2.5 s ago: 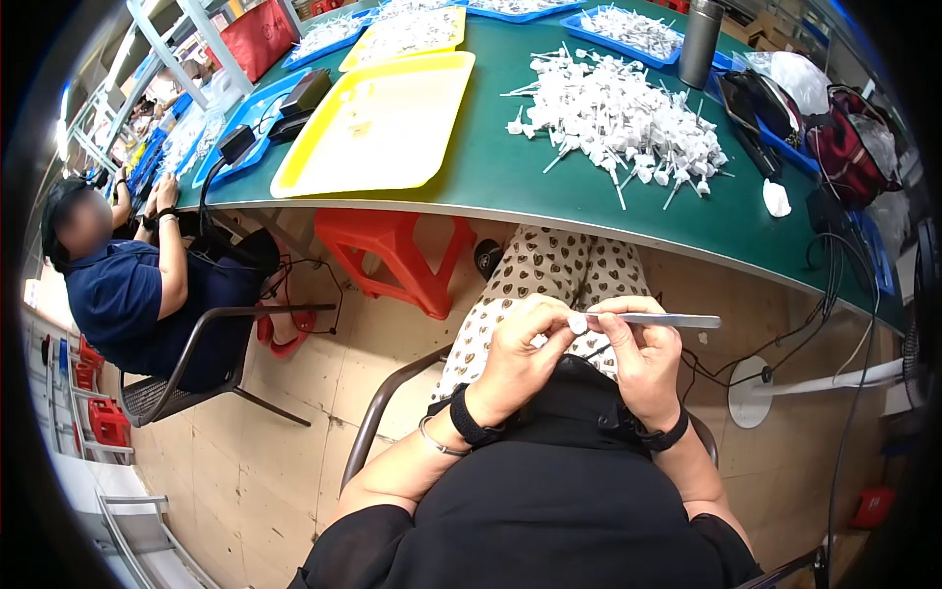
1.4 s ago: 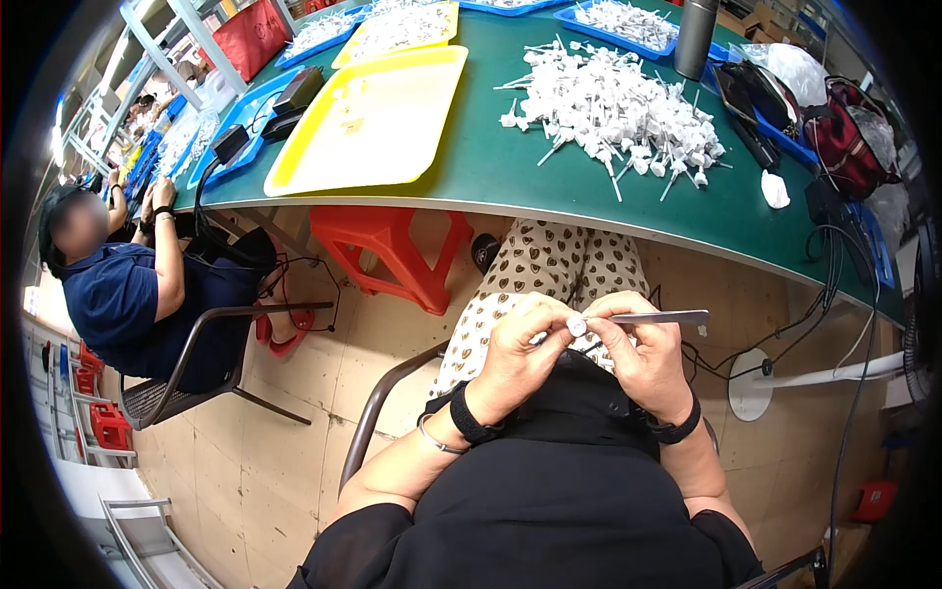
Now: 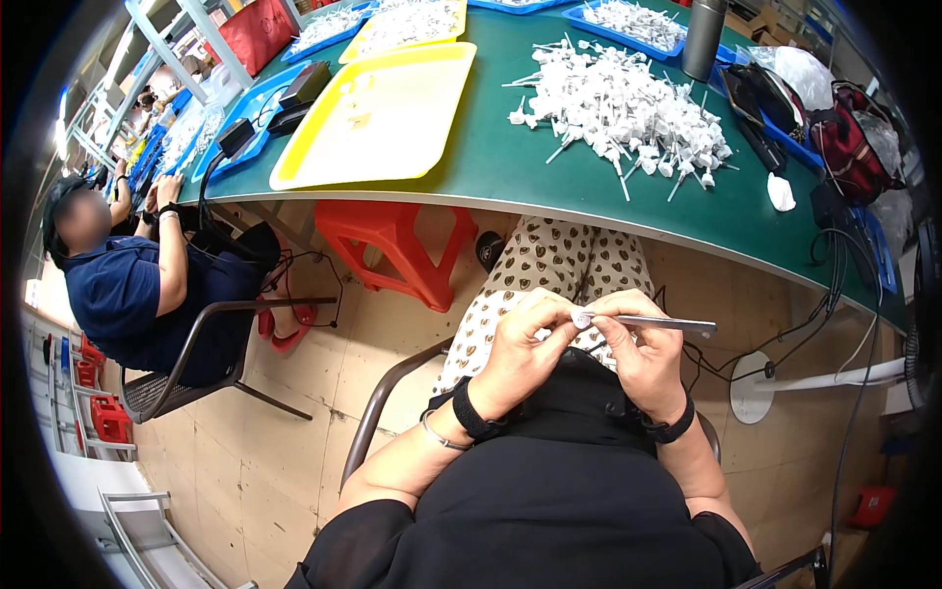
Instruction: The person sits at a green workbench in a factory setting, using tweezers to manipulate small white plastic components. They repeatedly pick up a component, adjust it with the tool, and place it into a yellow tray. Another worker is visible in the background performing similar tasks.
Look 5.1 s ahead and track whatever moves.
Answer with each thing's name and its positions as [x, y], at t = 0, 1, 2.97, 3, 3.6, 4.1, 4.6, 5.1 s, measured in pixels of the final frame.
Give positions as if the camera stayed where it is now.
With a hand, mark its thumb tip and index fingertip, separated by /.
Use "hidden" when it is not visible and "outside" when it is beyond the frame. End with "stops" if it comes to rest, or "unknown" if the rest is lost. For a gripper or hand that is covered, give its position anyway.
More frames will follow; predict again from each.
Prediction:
metal tweezers: [656, 322] [656, 318] [659, 302] stops

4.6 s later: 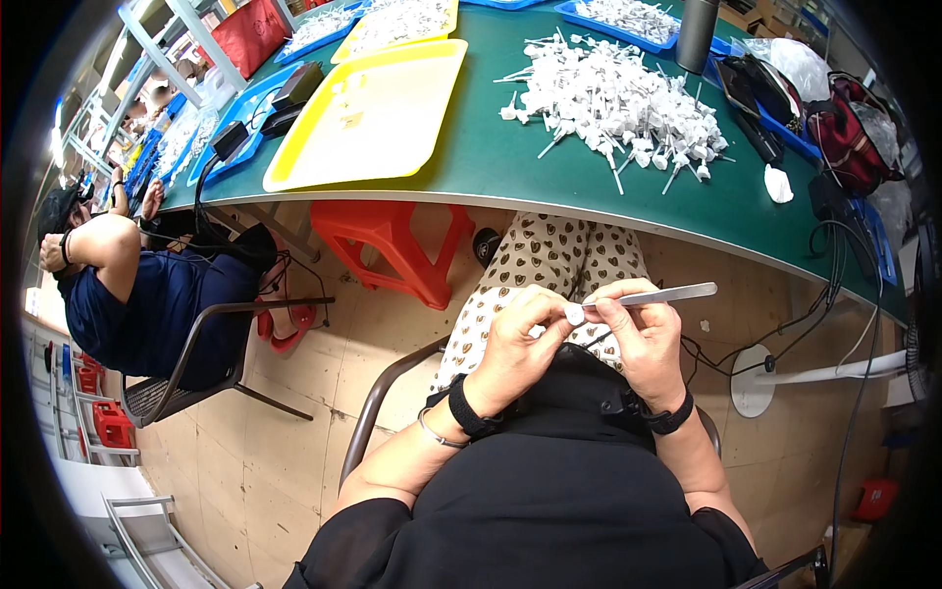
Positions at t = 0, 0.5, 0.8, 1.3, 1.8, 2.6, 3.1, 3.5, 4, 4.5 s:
metal tweezers: [655, 296] [655, 298] [646, 309] [665, 288] [669, 285] [684, 287] [657, 301] [654, 310] stops
white plastic stemmed component: [574, 314] [574, 313] [576, 319] [553, 275] hidden hidden hidden hidden hidden hidden
white plastic stemmed component: hidden hidden hidden hidden hidden [560, 232] [568, 308] [570, 309] stops
left hand: [569, 322]/[570, 315] [575, 321]/[572, 313] [577, 324]/[573, 317] [557, 282]/[558, 271] [497, 126]/[492, 101] [565, 248]/[566, 217] [577, 315]/[580, 302] [575, 315]/[570, 309] stops
right hand: [600, 303]/[596, 298] [598, 301]/[595, 299] [592, 311]/[591, 312] [624, 287]/[617, 275] [628, 283]/[622, 273] [650, 285]/[642, 273] [609, 302]/[608, 290] [599, 306]/[599, 298] [590, 311]/[591, 305] [592, 308]/[590, 304]

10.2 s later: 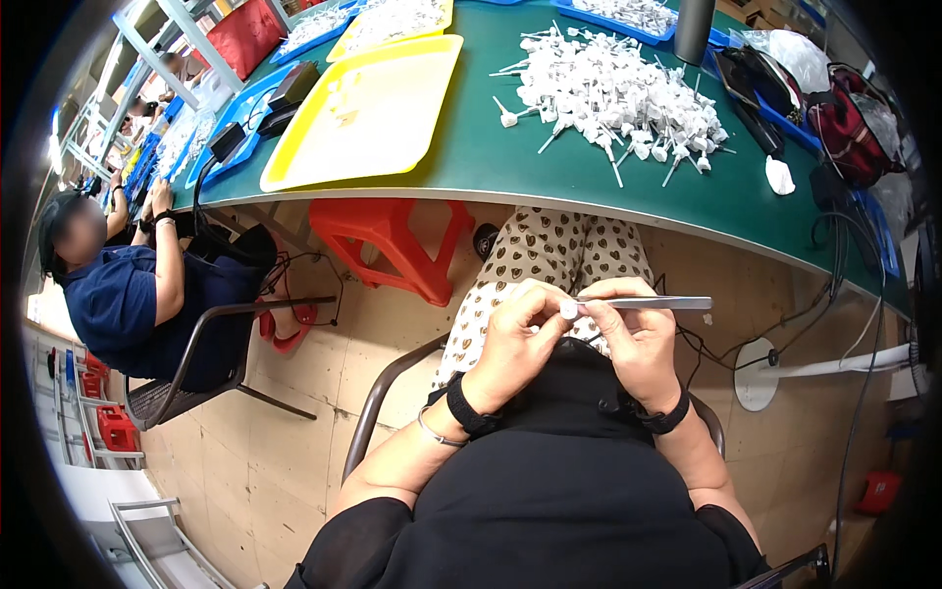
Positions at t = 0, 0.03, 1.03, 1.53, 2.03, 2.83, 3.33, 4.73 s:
metal tweezers: [648, 302] [647, 301] [651, 298] [648, 298] [648, 298] [673, 282] [666, 284] [652, 308]
white plastic stemmed component: [568, 308] [569, 307] [571, 313] [569, 310] [569, 309] [519, 234] hidden hidden
white plastic stemmed component: [506, 118] [506, 118] [506, 118] [506, 118] [506, 118] [506, 118] [505, 120] [570, 304]
left hand: [570, 317]/[571, 311] [570, 317]/[571, 311] [572, 319]/[571, 312] [571, 317]/[570, 312] [574, 315]/[570, 312] [524, 235]/[520, 227] [487, 124]/[503, 111] [570, 309]/[566, 302]
right hand: [586, 306]/[586, 302] [587, 305]/[587, 300] [593, 299]/[592, 298] [591, 300]/[589, 296] [590, 300]/[590, 300] [628, 281]/[624, 269] [619, 284]/[618, 273] [594, 306]/[593, 291]

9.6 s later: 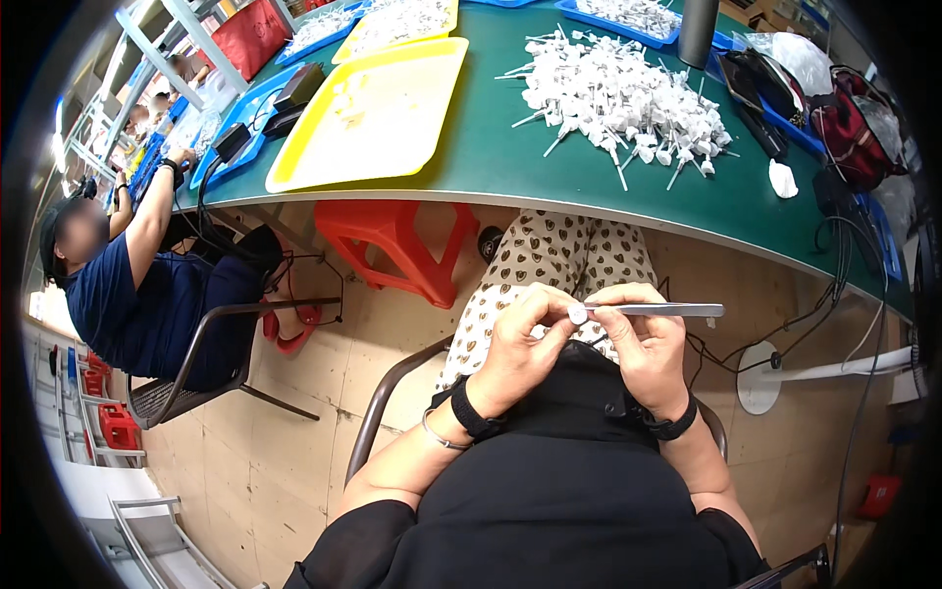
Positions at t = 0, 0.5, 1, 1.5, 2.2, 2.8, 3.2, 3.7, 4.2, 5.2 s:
metal tweezers: [658, 309] [657, 306] [655, 308] [661, 307] [674, 285] [682, 286] [668, 302] stops
white plastic stemmed component: [565, 133] [565, 133] [565, 133] [565, 133] [565, 133] [555, 123] [578, 299] [584, 305] [586, 310] [587, 318]
left hand: [578, 318]/[576, 312] [575, 322]/[575, 312] [576, 321]/[577, 311] [574, 316]/[573, 309] [492, 134]/[488, 109] [550, 137]/[540, 140] [578, 309]/[584, 298] [578, 322]/[586, 306] [576, 325]/[586, 309] [578, 326]/[593, 307]
right hand: [598, 309]/[594, 303] [598, 305]/[594, 301] [594, 306]/[593, 304] [605, 307]/[605, 297] [632, 284]/[629, 272] [643, 282]/[637, 271] [620, 301]/[621, 281] [606, 307]/[607, 294] [605, 305]/[602, 299] [604, 312]/[604, 309]

